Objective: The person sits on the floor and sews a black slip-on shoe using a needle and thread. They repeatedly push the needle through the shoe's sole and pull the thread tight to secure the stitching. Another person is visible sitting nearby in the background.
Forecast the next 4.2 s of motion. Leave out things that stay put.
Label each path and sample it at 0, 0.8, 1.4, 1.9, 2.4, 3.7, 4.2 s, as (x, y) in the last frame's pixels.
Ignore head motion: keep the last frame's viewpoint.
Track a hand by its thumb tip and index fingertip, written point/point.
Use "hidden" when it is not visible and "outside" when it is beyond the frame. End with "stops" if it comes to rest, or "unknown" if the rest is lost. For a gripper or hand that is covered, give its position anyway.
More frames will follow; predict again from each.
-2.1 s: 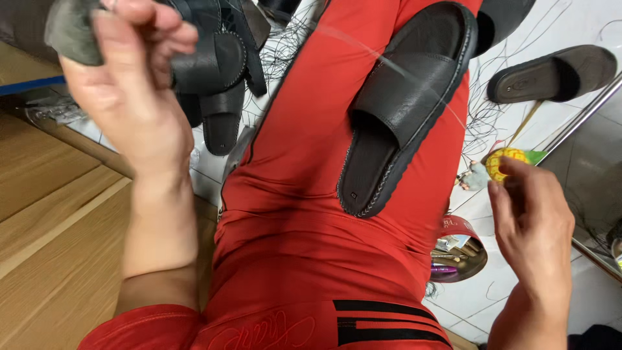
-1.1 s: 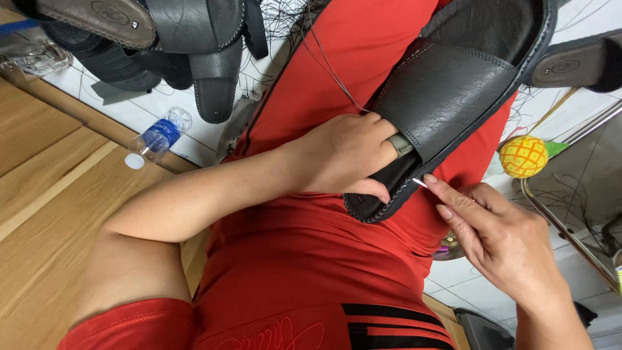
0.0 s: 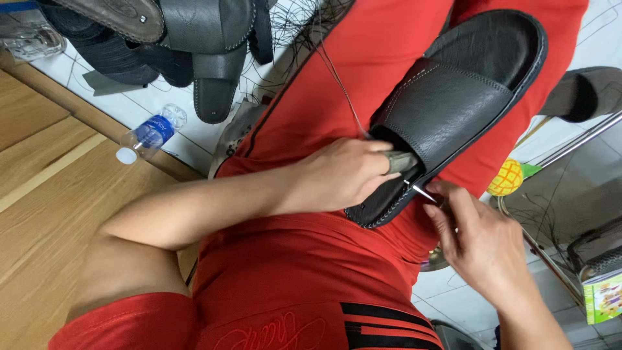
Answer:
black slip-on sandal: (445, 117) (439, 117) (421, 155) stops
sewing awl with needle: (437, 202) (487, 256) (582, 266) outside outside (523, 218) (540, 216)
thin sewing thread: (345, 95) (338, 111) (330, 117) (376, 153) (485, 239) (367, 159) (360, 152)
left hand: (395, 181)/(378, 185) (397, 219)/(372, 172) (223, 43)/(218, 25) (540, 295)/(569, 243) unknown
right hand: (431, 215)/(438, 195) (463, 263)/(499, 240) (555, 266)/(585, 252) (596, 329)/(597, 323) outside (488, 200)/(504, 190) (502, 204)/(506, 202)

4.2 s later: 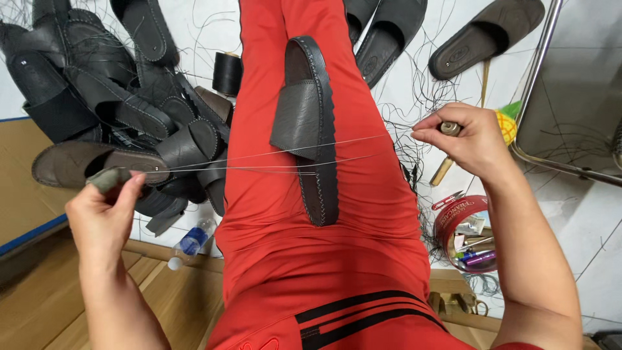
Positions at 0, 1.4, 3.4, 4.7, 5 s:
black slip-on sandal: (309, 128) (333, 152) (278, 154) (283, 171) (298, 161)
sewing awl with needle: (449, 127) hidden (329, 164) (329, 222) (340, 218)
thin sewing thread: (272, 160) hidden hidden (298, 233) (246, 237)
left hand: (140, 181)/(136, 176) outside (296, 246)/(278, 217) (320, 258)/(288, 227) (338, 250)/(310, 224)
right hand: (415, 137)/(417, 134) (341, 182)/(405, 107) (307, 183)/(304, 131) (355, 235)/(321, 217) (365, 234)/(334, 208)

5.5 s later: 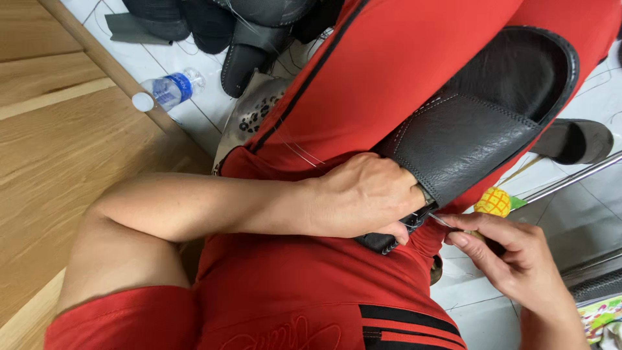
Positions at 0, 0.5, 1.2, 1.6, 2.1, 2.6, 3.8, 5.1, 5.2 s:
black slip-on sandal: (466, 141) (476, 150) (469, 144) (467, 149) (453, 149) (453, 145) (453, 145) (468, 147) (469, 142)
sewing awl with needle: (457, 231) (450, 229) (468, 229) (512, 258) (607, 284) (521, 244) (460, 230) (458, 224) (461, 220)
thin sewing thread: (306, 156) (407, 215) (440, 221) (398, 206) (448, 222) (388, 213) (364, 124) (398, 213) (318, 138)
left hand: (404, 247)/(404, 205) (391, 243)/(390, 224) (416, 215)/(405, 207) (356, 157)/(382, 152) (418, 211)/(387, 209) (321, 225)/(324, 227) outside (411, 239)/(377, 204) (414, 229)/(383, 222)
right hand: (455, 246)/(442, 224) (450, 246)/(447, 225) (475, 253)/(471, 222) (478, 280)/(480, 222) (562, 291)/(556, 294) (479, 274)/(498, 211) (476, 256)/(468, 226) (455, 237)/(461, 216) (454, 237)/(463, 212)

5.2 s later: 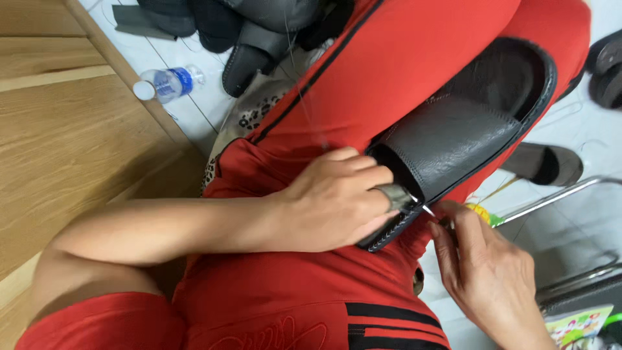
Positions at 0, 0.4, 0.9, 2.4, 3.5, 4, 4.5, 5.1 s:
sewing awl with needle: (442, 222) (443, 228) (444, 232) (474, 260) hidden (499, 236) (513, 240) (443, 219)
thin sewing thread: (316, 131) (312, 139) (394, 230) (425, 217) (395, 193) (416, 205) (449, 223) (382, 137)
left hand: (400, 221)/(371, 214) (410, 258)/(398, 212) (394, 211)/(400, 207) (410, 212)/(389, 204) (333, 178)/(324, 188) (473, 238)/(435, 250) (510, 59)/(552, 60) (310, 33)/(296, 53)
right hand: (436, 238)/(444, 215) (429, 237)/(449, 210) (430, 240)/(455, 215) (488, 268)/(474, 257) outside (455, 238)/(458, 248) (482, 245)/(479, 240) (458, 246)/(449, 215)

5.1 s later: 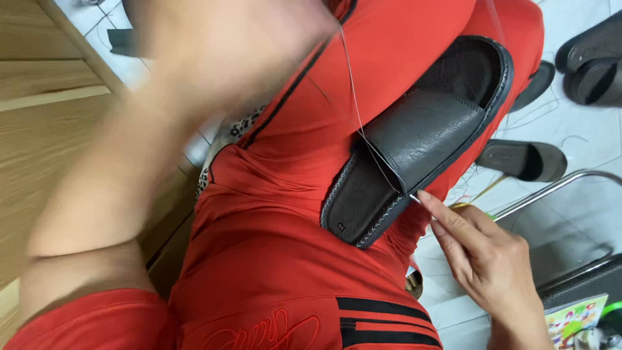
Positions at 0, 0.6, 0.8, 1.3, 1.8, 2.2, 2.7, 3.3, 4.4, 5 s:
black slip-on sandal: (420, 142) (419, 142) (417, 142) (417, 139) (412, 146) (378, 139) (421, 138) (418, 141) (411, 153) (411, 153)
sewing awl with needle: (424, 205) (425, 203) (425, 203) (430, 202) (444, 210) (438, 210) (430, 211) (475, 249) hidden (472, 206)
thin sewing thread: (362, 131) (352, 75) (352, 75) (352, 75) (352, 75) (284, 126) (302, 131) (311, 136) (384, 170) (415, 198)
left hand: (287, 35)/(273, 52) (385, 218)/(481, 116) (388, 220)/(478, 117) (388, 211)/(483, 121) (389, 216)/(451, 107) (358, 206)/(369, 205) (387, 206)/(372, 193) (378, 193)/(391, 191) (346, 183)/(317, 182) (484, 86)/(510, 66)
right hand: (440, 231)/(428, 201) (449, 234)/(431, 200) (449, 233)/(433, 197) (433, 218)/(426, 199) (428, 215)/(423, 204) (431, 219)/(433, 201) (434, 226)/(435, 191) (480, 259)/(458, 242) (598, 289)/(612, 281) (433, 211)/(429, 214)

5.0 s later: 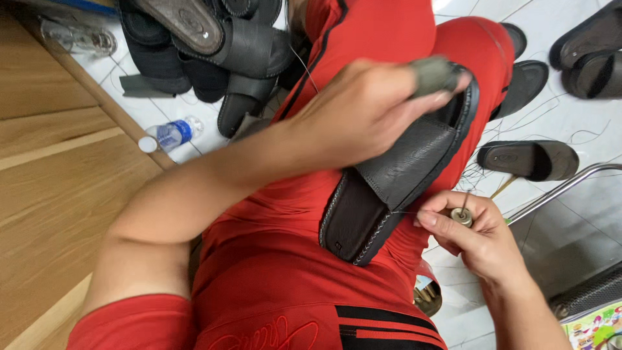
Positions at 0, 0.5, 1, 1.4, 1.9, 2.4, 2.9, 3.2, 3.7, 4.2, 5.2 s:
black slip-on sandal: (398, 167) (409, 181) (435, 195) (444, 197) (426, 173) (476, 217) (451, 198) (422, 190) (422, 197) (421, 191) (411, 190)
sewing awl with needle: (462, 215) (415, 230) (425, 232) (431, 234) (425, 212) (445, 260) (432, 248) (419, 237) (439, 235) (431, 214) (442, 221)
thin sewing thread: (400, 212) (309, 148) (237, 98) (181, 97) (241, 109) (288, 200) (240, 184) (273, 141) (417, 221) hidden hidden
left hand: (442, 106)/(464, 85) (308, 76)/(313, 80) outside unknown
right hand: (423, 222)/(421, 225) (377, 225)/(447, 182) (400, 224)/(480, 192) (413, 223)/(498, 198) (405, 207)/(483, 169) (432, 245)/(512, 234) (415, 235)/(496, 210) (395, 232)/(465, 185) (442, 261)/(438, 225) (461, 257)/(436, 216) (431, 238)/(442, 217)

